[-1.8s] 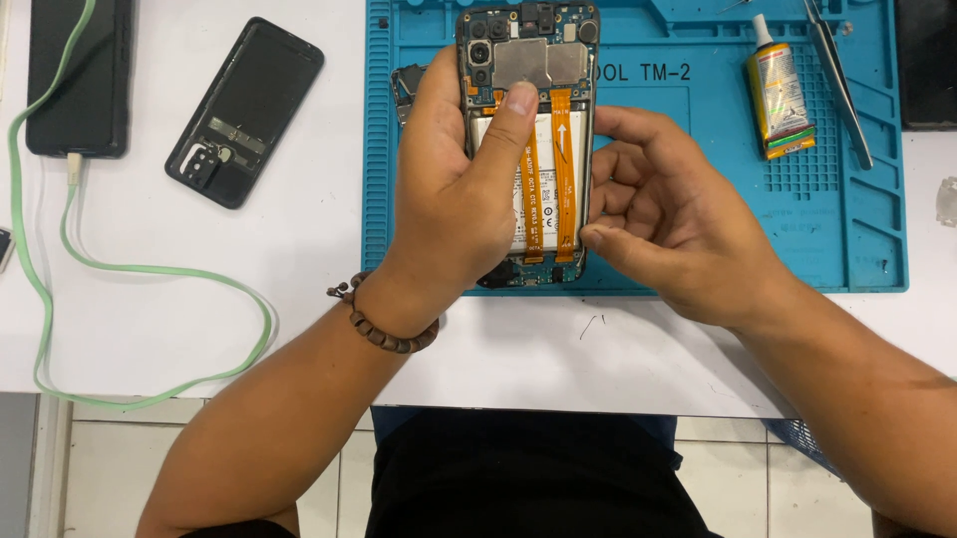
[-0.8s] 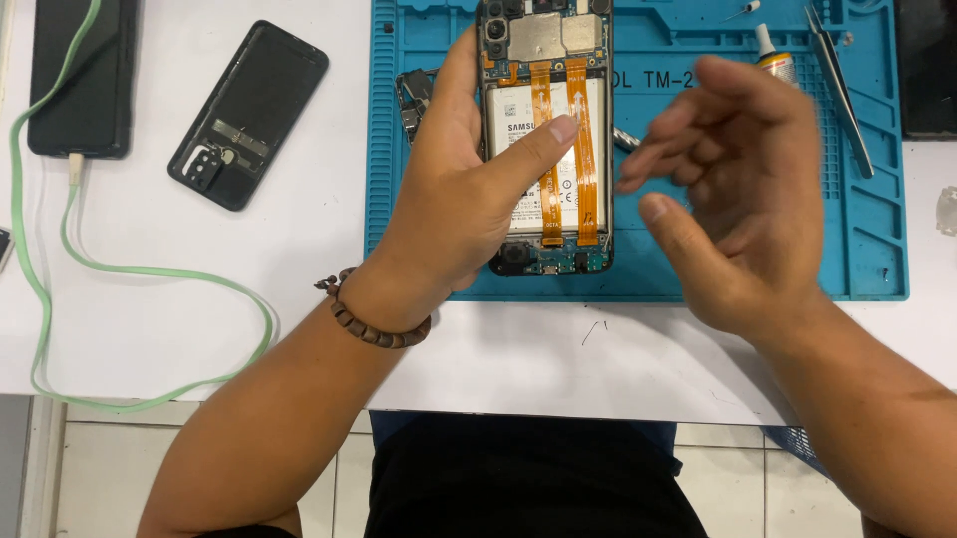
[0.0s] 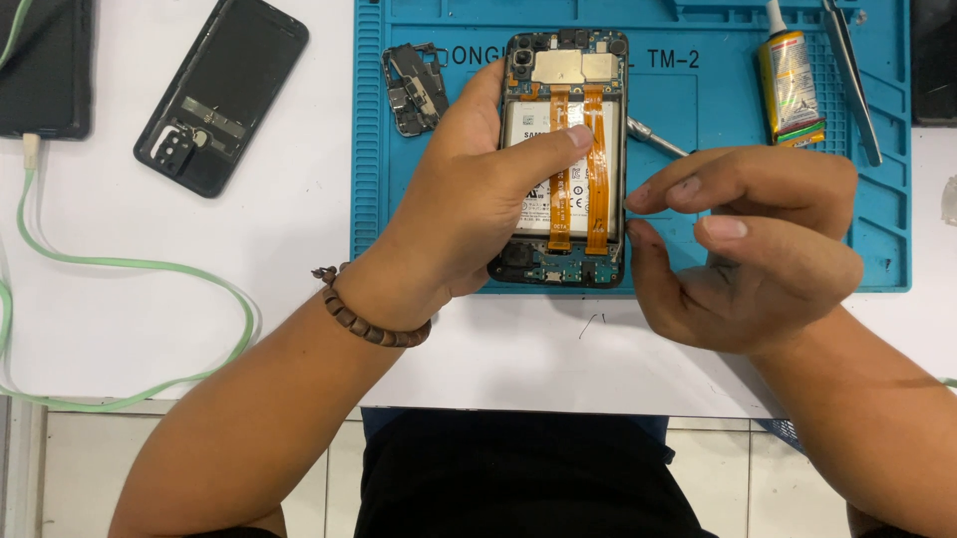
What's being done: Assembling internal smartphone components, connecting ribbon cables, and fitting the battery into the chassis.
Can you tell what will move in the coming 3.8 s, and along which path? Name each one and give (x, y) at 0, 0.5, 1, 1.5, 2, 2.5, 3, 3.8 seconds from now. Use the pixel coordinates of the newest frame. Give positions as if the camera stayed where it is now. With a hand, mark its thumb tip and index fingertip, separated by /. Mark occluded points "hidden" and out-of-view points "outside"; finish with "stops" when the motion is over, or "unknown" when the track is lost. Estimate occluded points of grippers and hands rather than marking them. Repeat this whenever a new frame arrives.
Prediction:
opened smartphone with exposed battery: (562, 157) (557, 158) (556, 156) (554, 157) (551, 157) (549, 131) (573, 129) (626, 154)
left hand: (588, 130)/(578, 86) (585, 126)/(572, 82) (581, 126)/(564, 93) (579, 128)/(566, 91) (580, 127)/(561, 92) (573, 113)/(541, 25) (598, 141)/outside (644, 185)/(596, 18)
right hand: (654, 207)/(718, 232) (655, 214)/(692, 237) (653, 221)/(692, 249) (653, 219)/(708, 261) (651, 221)/(722, 260) (662, 202)/(790, 143) (631, 181)/(628, 162) (668, 159)/(665, 198)

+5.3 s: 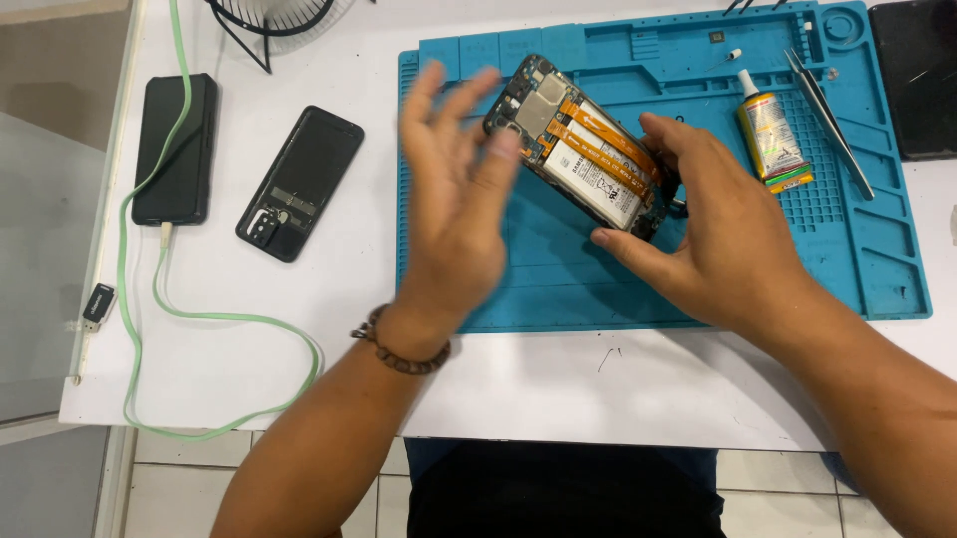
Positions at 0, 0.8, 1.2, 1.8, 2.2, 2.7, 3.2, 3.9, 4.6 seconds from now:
opened smartphone with exposed battery: (583, 149) (555, 247) (546, 251) (553, 251) (563, 245) (549, 248) stops
narrow black speaker module: hidden (453, 168) (451, 172) (544, 179) (633, 215) (653, 203) (627, 238) (618, 243) (616, 243)
left hand: (503, 143)/(444, 66) (465, 194)/(453, 116) (466, 199)/(442, 159) (549, 183)/(541, 183) (606, 222)/(600, 205) (620, 283)/(620, 248) (602, 290)/(599, 245) (600, 292)/(601, 243) (605, 293)/(596, 233)
right hand: (604, 239)/(649, 123) (602, 295)/(579, 206) (589, 295)/(569, 219) (636, 194)/(634, 141) (641, 199)/(635, 175) (662, 183)/(653, 159) (638, 220)/(622, 199) (628, 224)/(612, 209) (627, 226)/(612, 205)

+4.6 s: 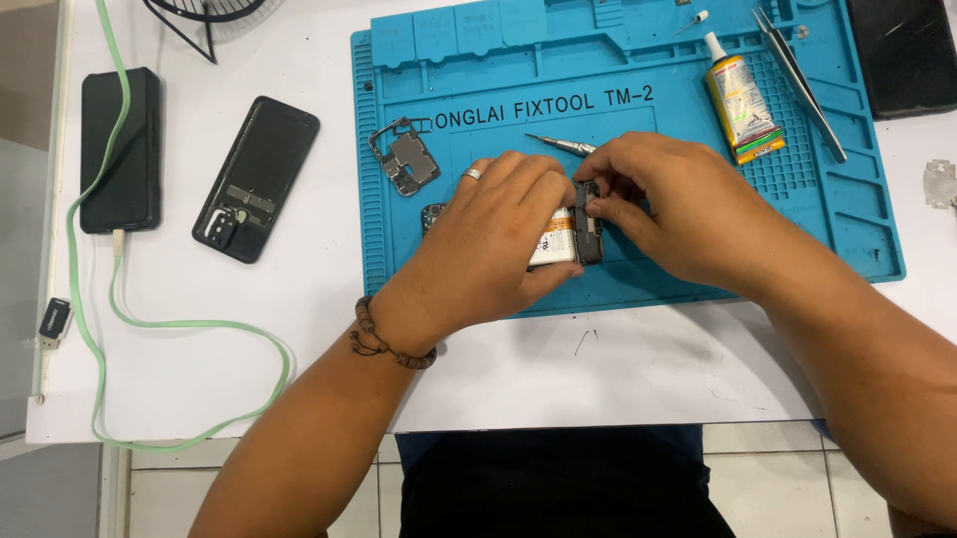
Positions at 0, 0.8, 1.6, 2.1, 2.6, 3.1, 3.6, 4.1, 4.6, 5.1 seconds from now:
opened smartphone with exposed battery: (516, 232) (515, 232) (511, 233) (530, 229) (535, 234) (537, 228) (543, 219) (560, 226) (560, 239) (546, 218)
narrow black speaker module: (588, 223) (588, 225) (585, 220) (577, 208) (584, 225) (587, 217) (589, 201) (605, 204) (618, 207) (630, 210)
left hand: (578, 275)/(564, 214) (589, 266)/(567, 208) (593, 266)/(572, 195) (550, 198)/(546, 196) (562, 210)/(568, 218) (562, 208)/(563, 208) (550, 201)/(545, 207) (586, 223)/(589, 216) (583, 240)/(579, 235) (435, 122)/(443, 77)
right hand: (598, 204)/(582, 183) (591, 205)/(581, 186) (590, 221)/(586, 187) (573, 248)/(564, 189) (581, 253)/(570, 236) (584, 250)/(574, 220) (595, 222)/(582, 222) (602, 218)/(600, 206) (603, 231)/(591, 219) (615, 186)/(617, 167)

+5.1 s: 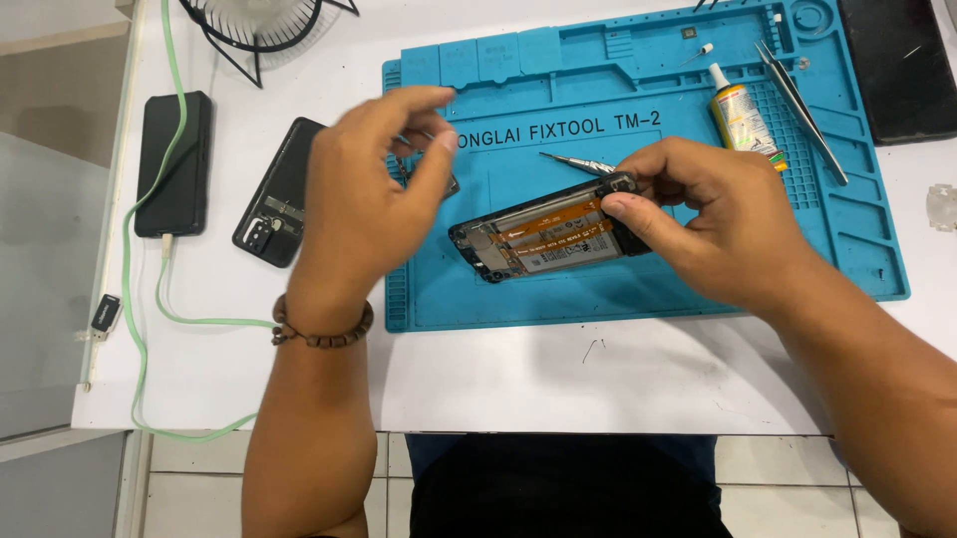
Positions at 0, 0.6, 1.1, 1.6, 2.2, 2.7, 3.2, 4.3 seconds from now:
opened smartphone with exposed battery: (550, 230) (558, 241) (555, 233) (569, 180) (570, 177) (569, 177) (569, 180) (614, 278)
narrow black speaker module: (628, 224) (633, 248) (644, 225) (657, 198) (660, 194) (659, 194) (657, 196) (677, 326)
black motherboard cover plate: (419, 167) (430, 172) (472, 145) (496, 177) (499, 175) (497, 175) (496, 177) (566, 246)
left hand: (451, 143)/(459, 104) (438, 192)/(422, 126) (473, 147)/(479, 149) (499, 191)/(507, 143) (498, 179)/(506, 132) (500, 178)/(499, 129) (500, 177)/(494, 124) (579, 242)/(585, 224)
right hand: (613, 202)/(616, 185) (612, 226)/(598, 207) (595, 282)/(572, 185) (599, 240)/(604, 126) (601, 239)/(607, 122) (598, 240)/(604, 121) (595, 241)/(603, 120) (593, 227)/(601, 241)

